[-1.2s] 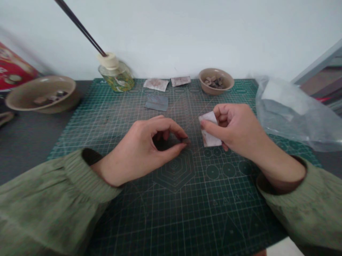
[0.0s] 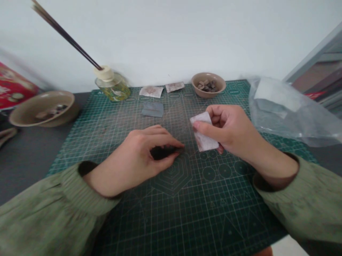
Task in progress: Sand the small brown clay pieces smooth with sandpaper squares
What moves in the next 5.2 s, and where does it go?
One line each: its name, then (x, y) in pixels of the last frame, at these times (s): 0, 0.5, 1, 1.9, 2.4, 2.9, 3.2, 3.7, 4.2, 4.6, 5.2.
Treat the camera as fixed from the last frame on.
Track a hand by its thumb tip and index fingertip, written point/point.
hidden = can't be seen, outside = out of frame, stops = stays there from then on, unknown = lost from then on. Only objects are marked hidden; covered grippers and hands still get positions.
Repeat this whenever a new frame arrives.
whitish stained sandpaper square: (205, 132) (199, 147) (193, 153) (196, 152) (195, 153) (201, 139) (202, 137) (201, 147) (200, 153) (197, 153) (196, 153)
small dark brown clay piece: (178, 151) (180, 150) (181, 152) (183, 151) (182, 151) (185, 165) (189, 163) (183, 154) (182, 151) stops
left hand: (177, 153)/(186, 150) (180, 155)/(178, 150) (179, 155)/(178, 152) (181, 156)/(179, 152) (179, 156)/(179, 152) (185, 171)/(182, 164) (187, 167)/(198, 162) (185, 160)/(182, 156) (179, 156)/(182, 152) stops
right hand: (189, 127)/(203, 131) (186, 146)/(199, 147) (186, 149)/(195, 152) (187, 150)/(197, 151) (188, 151)/(199, 150) (192, 135)/(202, 138) (194, 132)/(202, 137) (188, 146)/(204, 147) (190, 152)/(202, 150) (188, 150)/(199, 153) (187, 150)/(198, 152)

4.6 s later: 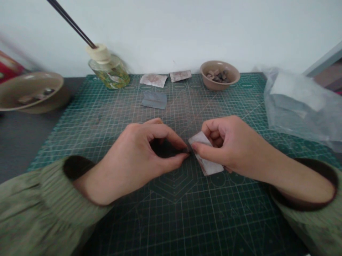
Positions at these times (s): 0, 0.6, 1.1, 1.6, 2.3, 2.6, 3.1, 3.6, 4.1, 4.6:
whitish stained sandpaper square: (206, 153) (203, 153) (202, 152) (205, 148) (205, 146) (203, 148) (201, 154) (203, 150) stops
right hand: (194, 149)/(208, 153) (193, 148)/(206, 152) (192, 149)/(205, 152) (189, 147)/(203, 148) (187, 145)/(201, 147) (186, 144)/(200, 146) (189, 146)/(199, 150) stops

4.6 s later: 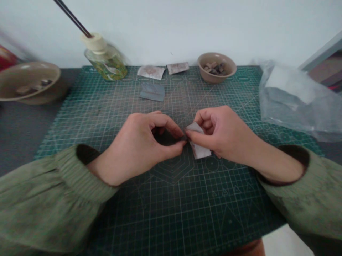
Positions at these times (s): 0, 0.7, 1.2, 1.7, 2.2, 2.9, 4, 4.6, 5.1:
whitish stained sandpaper square: (198, 140) (198, 141) (199, 139) (196, 138) (197, 141) (197, 141) (200, 136) (202, 137) (203, 123)
small dark brown clay piece: (184, 139) (185, 139) (185, 138) (183, 136) (182, 136) (182, 137) (184, 138) (184, 138) (181, 124)
left hand: (181, 142)/(182, 138) (181, 143)/(181, 138) (181, 143)/(181, 140) (181, 141)/(180, 139) (182, 142)/(180, 139) (181, 141)/(180, 139) (181, 142)/(179, 140) (181, 143)/(180, 139) (171, 125)/(193, 124)
right hand: (187, 134)/(195, 137) (186, 134)/(196, 136) (189, 135)/(198, 136) (187, 134)/(197, 135) (190, 138)/(199, 138) (189, 137)/(199, 137) (189, 132)/(200, 134) (192, 132)/(203, 134) (194, 117)/(204, 120)

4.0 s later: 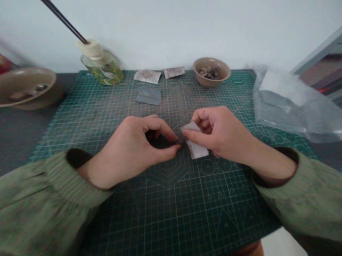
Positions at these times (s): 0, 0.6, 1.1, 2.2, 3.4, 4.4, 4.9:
whitish stained sandpaper square: (195, 140) (197, 140) (199, 127) (199, 126) (192, 142) (201, 125) (201, 126)
small dark brown clay piece: (180, 142) (180, 142) (176, 129) (177, 127) (180, 141) (177, 134) (176, 129)
left hand: (177, 146)/(176, 144) (177, 147)/(176, 143) (166, 130)/(188, 129) (176, 132)/(179, 126) (178, 145)/(178, 141) (175, 140)/(179, 132) (176, 133)/(185, 126)
right hand: (184, 136)/(195, 137) (188, 135)/(198, 138) (190, 121)/(199, 124) (182, 121)/(198, 123) (182, 137)/(193, 139) (191, 119)/(202, 123) (188, 118)/(201, 123)

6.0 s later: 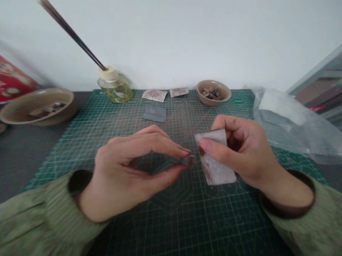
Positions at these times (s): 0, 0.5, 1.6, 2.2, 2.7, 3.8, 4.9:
whitish stained sandpaper square: (216, 157) (200, 162) (197, 166) (205, 148) (206, 147) (204, 170) (197, 156)
left hand: (184, 164)/(191, 159) (183, 163)/(183, 159) (184, 163)/(185, 159) (185, 166)/(187, 160) (181, 160)/(193, 152) (179, 164)/(186, 156) (181, 161)/(184, 158)
right hand: (192, 155)/(216, 149) (189, 155)/(198, 160) (187, 156)/(197, 160) (193, 143)/(204, 144) (193, 142)/(206, 143) (186, 170)/(190, 155) (183, 151)/(195, 151)

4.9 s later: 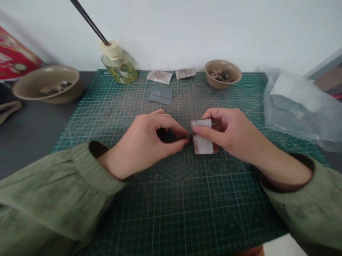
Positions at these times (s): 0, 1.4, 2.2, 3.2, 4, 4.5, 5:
whitish stained sandpaper square: (203, 137) (202, 146) (206, 145) (210, 138) (210, 138) (212, 129) (212, 128)
left hand: (186, 141)/(189, 139) (185, 142)/(187, 140) (185, 142)/(187, 141) (185, 138)/(192, 133) (185, 144)/(192, 140) (188, 141)/(190, 137) (190, 140)/(194, 135)
right hand: (188, 131)/(200, 132) (189, 141)/(200, 139) (196, 140)/(205, 140) (193, 131)/(207, 129) (193, 132)/(206, 131) (198, 116)/(212, 122) (198, 115)/(212, 120)

